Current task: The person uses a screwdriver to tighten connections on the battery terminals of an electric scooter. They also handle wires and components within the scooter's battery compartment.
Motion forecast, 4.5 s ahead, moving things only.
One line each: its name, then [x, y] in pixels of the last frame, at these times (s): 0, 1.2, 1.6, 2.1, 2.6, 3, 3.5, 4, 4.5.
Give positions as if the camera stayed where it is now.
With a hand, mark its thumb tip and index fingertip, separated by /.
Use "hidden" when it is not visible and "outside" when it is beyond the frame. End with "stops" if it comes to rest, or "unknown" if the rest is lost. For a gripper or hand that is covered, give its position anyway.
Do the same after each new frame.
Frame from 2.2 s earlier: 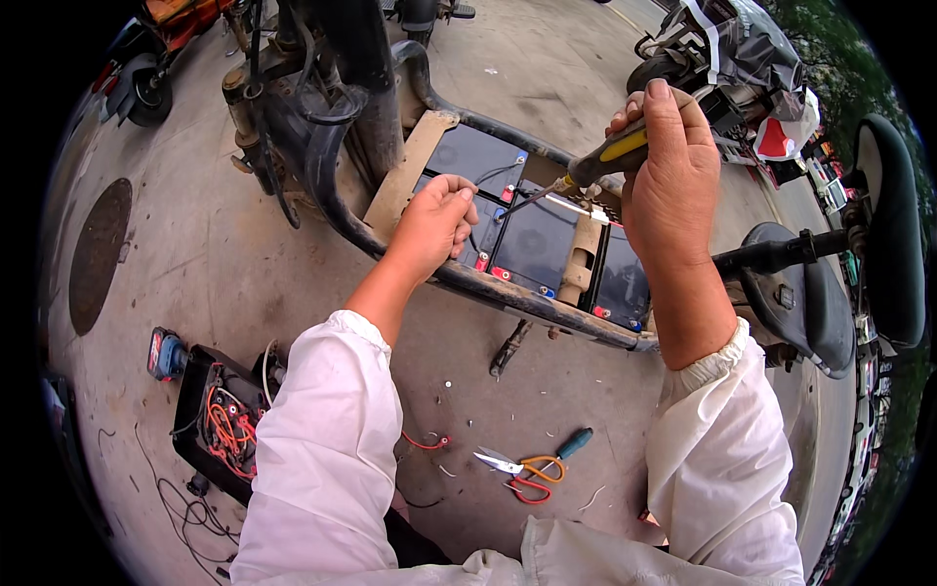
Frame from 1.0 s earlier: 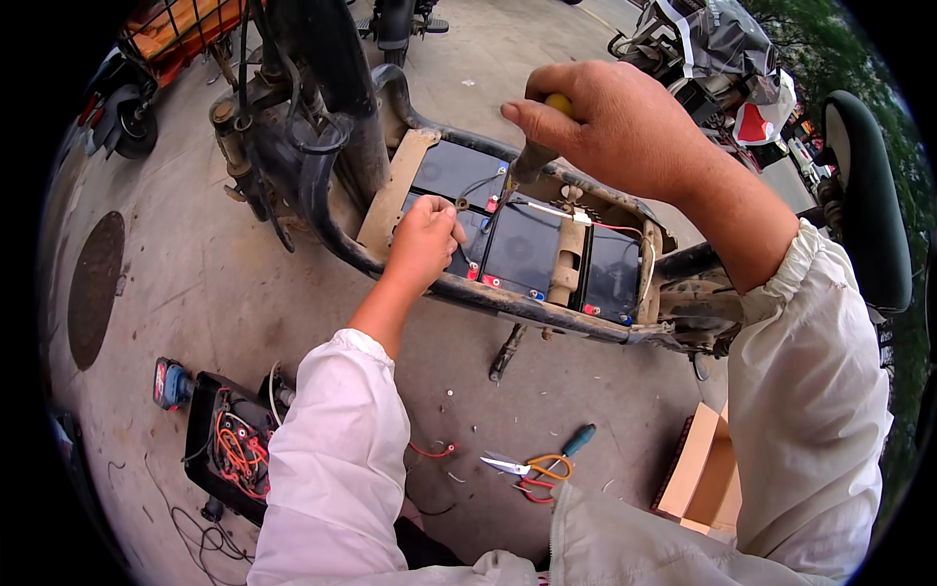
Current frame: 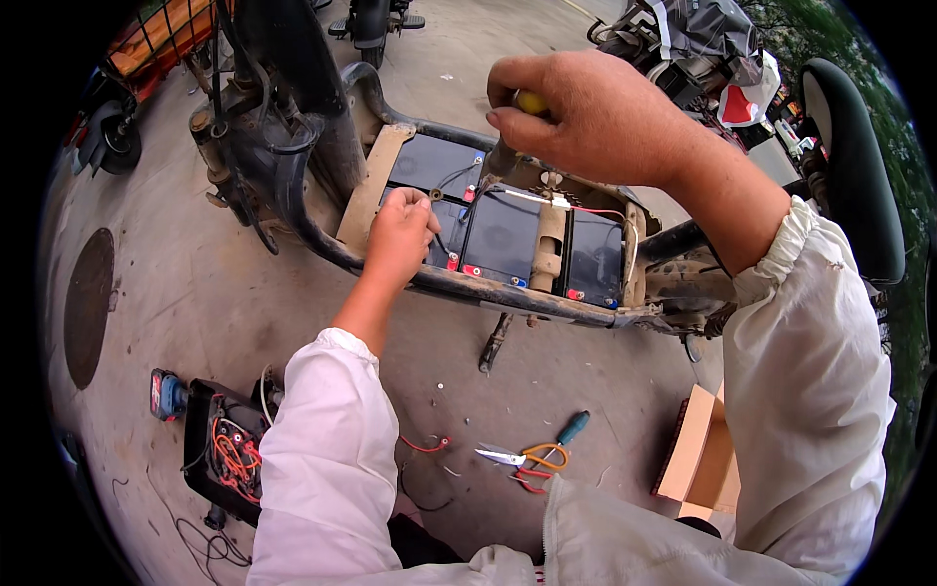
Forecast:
yellow and gray screwdriver: [502, 157] [510, 153] [510, 154] [518, 156] [521, 153] [519, 153] [518, 154] [529, 154] [538, 152]
short red jumper wire with ring terminals: [429, 212] [429, 211] [433, 213] [439, 203] [436, 203] [440, 203] [445, 210] [454, 215] [457, 222]
left hand: [427, 200]/[428, 202] [426, 200]/[429, 203] [433, 207]/[435, 206] [439, 208]/[440, 206] [436, 210]/[437, 208] [438, 211]/[437, 209] [443, 215]/[437, 215] [450, 218]/[440, 222] [453, 225]/[444, 226]
right hand: [503, 125]/[517, 97] [513, 117]/[529, 91] [534, 123]/[538, 91] [502, 126]/[526, 99] [543, 123]/[552, 94] [526, 125]/[538, 98] [523, 120]/[539, 92] [545, 131]/[551, 104] [553, 128]/[558, 102]

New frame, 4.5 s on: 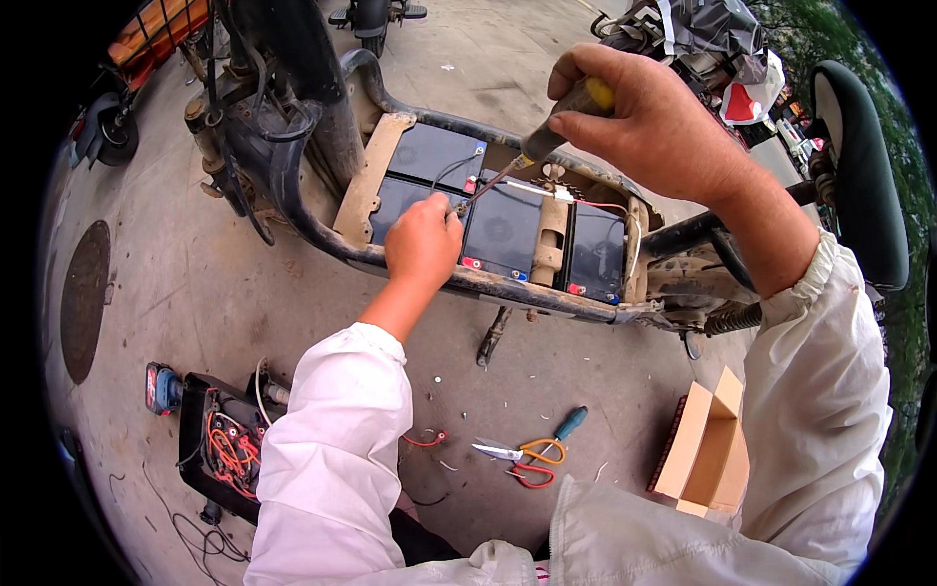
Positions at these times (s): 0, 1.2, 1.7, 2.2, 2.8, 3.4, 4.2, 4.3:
yellow and gray screwdriver: [542, 142] [504, 147] [501, 142] [507, 139] [529, 136] [571, 145] [502, 132] [495, 129]
short red jumper wire with ring terminals: [455, 214] [480, 235] [482, 255] stops
left hand: [452, 216]/[441, 218] [454, 229]/[458, 220] [465, 255]/[485, 245] [461, 254]/[476, 246] [465, 256]/[481, 243] [487, 255]/[496, 241] [469, 255]/[482, 247] [467, 255]/[480, 247]
right hand: [558, 118]/[564, 92] [529, 128]/[507, 98] [522, 123]/[501, 96] [526, 120]/[535, 82] [554, 112]/[557, 81] [605, 124]/[612, 104] [516, 105]/[536, 73] [512, 104]/[525, 70]

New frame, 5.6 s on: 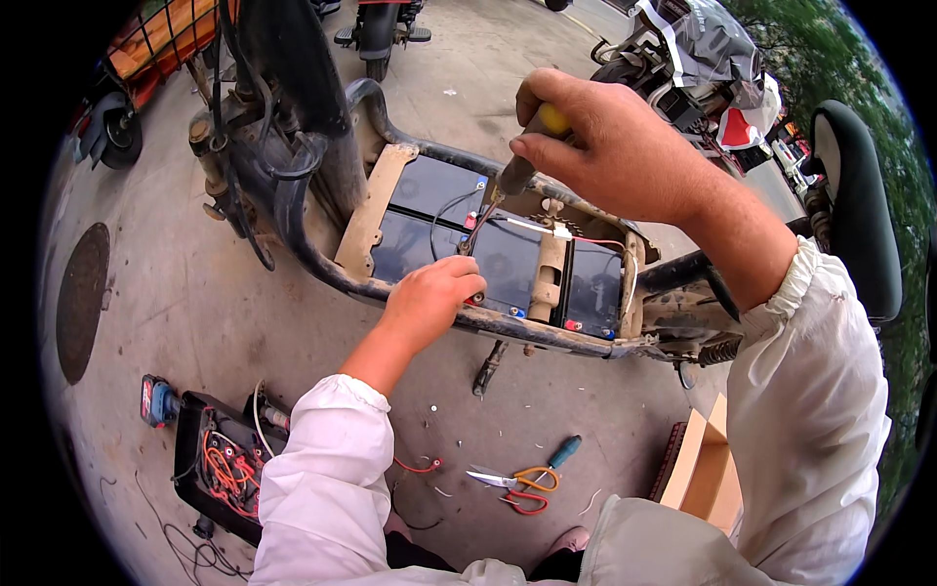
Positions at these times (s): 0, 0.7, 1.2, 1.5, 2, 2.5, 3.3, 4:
right hand: [519, 140]/[543, 115] [534, 138]/[552, 102] [497, 140]/[540, 125] [503, 143]/[535, 111] [519, 134]/[551, 110] [506, 139]/[554, 119] [497, 133]/[548, 116] [517, 131]/[554, 104]

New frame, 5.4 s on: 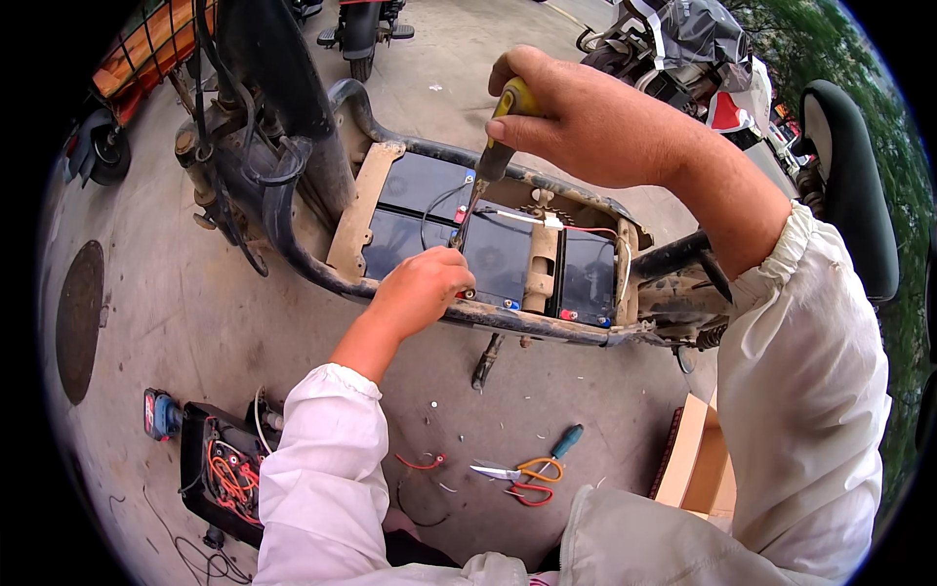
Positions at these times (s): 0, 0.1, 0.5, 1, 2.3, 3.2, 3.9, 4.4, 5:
yellow and gray screwdriver: [492, 163] [492, 168] [481, 171] [483, 170] [578, 222] [539, 414] [580, 368] [577, 364] [571, 366]
short red jumper wire with ring terminals: [464, 290] [467, 291] [459, 292] [460, 291] hidden [458, 265] stops
small silver terminal screw: hidden hidden hidden hidden hidden hidden [432, 353] [418, 332] [413, 331]
left hand: [454, 285]/[465, 286] [455, 285]/[468, 285] [451, 285]/[463, 285] [450, 288]/[462, 287] [451, 278]/[460, 276] [429, 421]/[415, 410] [422, 348]/[430, 347] [402, 327]/[413, 329] [399, 322]/[413, 326]
right hand: [480, 132]/[532, 116] [473, 127]/[533, 117] [477, 129]/[521, 101] [468, 135]/[510, 110] [747, 101]/[703, 109] [539, 404]/[553, 404] [636, 362]/[615, 357] [636, 365]/[611, 356] [630, 367]/[605, 357]

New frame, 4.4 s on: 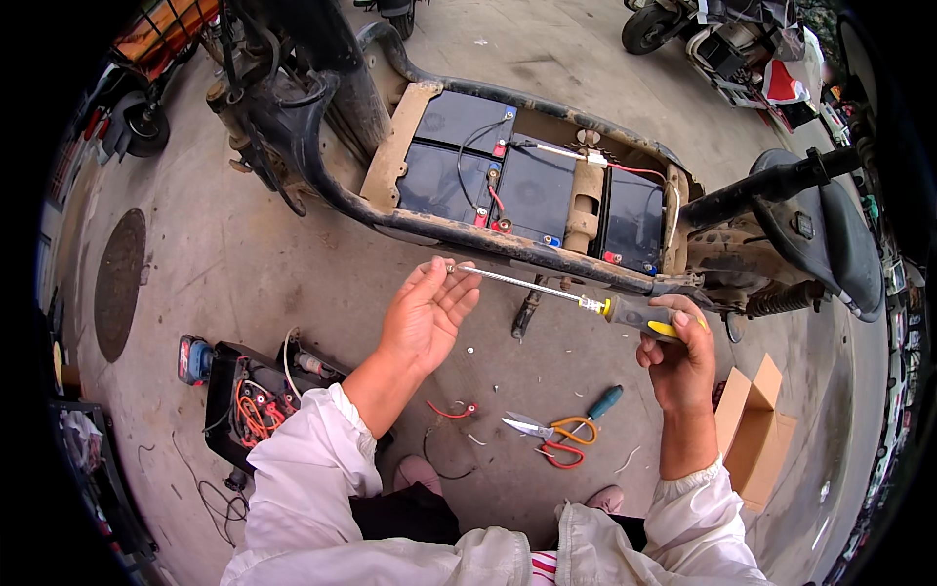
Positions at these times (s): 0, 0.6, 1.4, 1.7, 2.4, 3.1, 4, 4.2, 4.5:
yellow and gray screwdriver: [618, 309] [612, 310] [618, 306] [606, 307] [643, 168] [583, 147] [556, 133] [550, 143] [545, 148]
short red jumper wire with ring terminals: [495, 198] [495, 198] [495, 198] [495, 198] [499, 201] [503, 218] stops
small silver terminal screw: [451, 265] [445, 263] [452, 259] [442, 256] [512, 222] [504, 221] [492, 222] stops
left hand: [434, 260]/[447, 263] [431, 253]/[445, 258] [436, 252]/[449, 252] [427, 251]/[439, 250] [502, 224]/[512, 215] [491, 217]/[506, 208] stops
right hand: [681, 315]/[655, 304] [675, 316]/[649, 303] [683, 311]/[662, 300] [661, 329]/[659, 297] [679, 135]/[685, 130] [597, 120]/[610, 103] [560, 113]/[573, 90] [559, 133]/[563, 99] [560, 141]/[561, 109]

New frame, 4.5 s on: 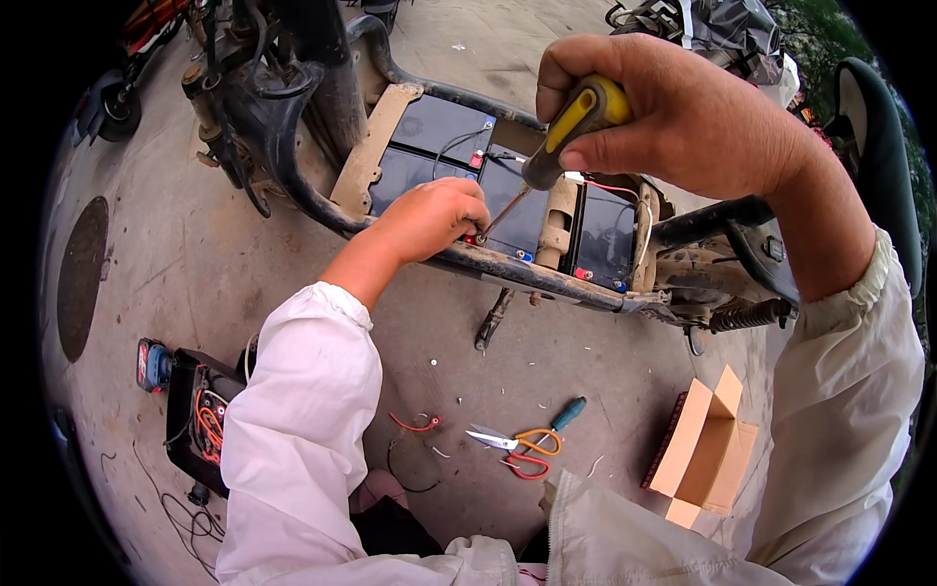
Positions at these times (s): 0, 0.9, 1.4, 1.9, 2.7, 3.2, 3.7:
yellow and gray screwdriver: [543, 167] [523, 173] [531, 170] [523, 178] [540, 167] [535, 177] [536, 169]
short red jumper wire with ring terminals: [476, 233] hidden hidden hidden [473, 204] stops
left hand: [468, 228]/[477, 225] [468, 238]/[477, 234] [475, 239]/[483, 235] [472, 239]/[479, 235] [481, 263]/[481, 248] unknown
right hand: [560, 162]/[563, 128] [518, 137]/[542, 89] [544, 132]/[569, 90] [528, 150]/[559, 99] [554, 132]/[599, 110] [537, 153]/[569, 102] [550, 132]/[569, 103]

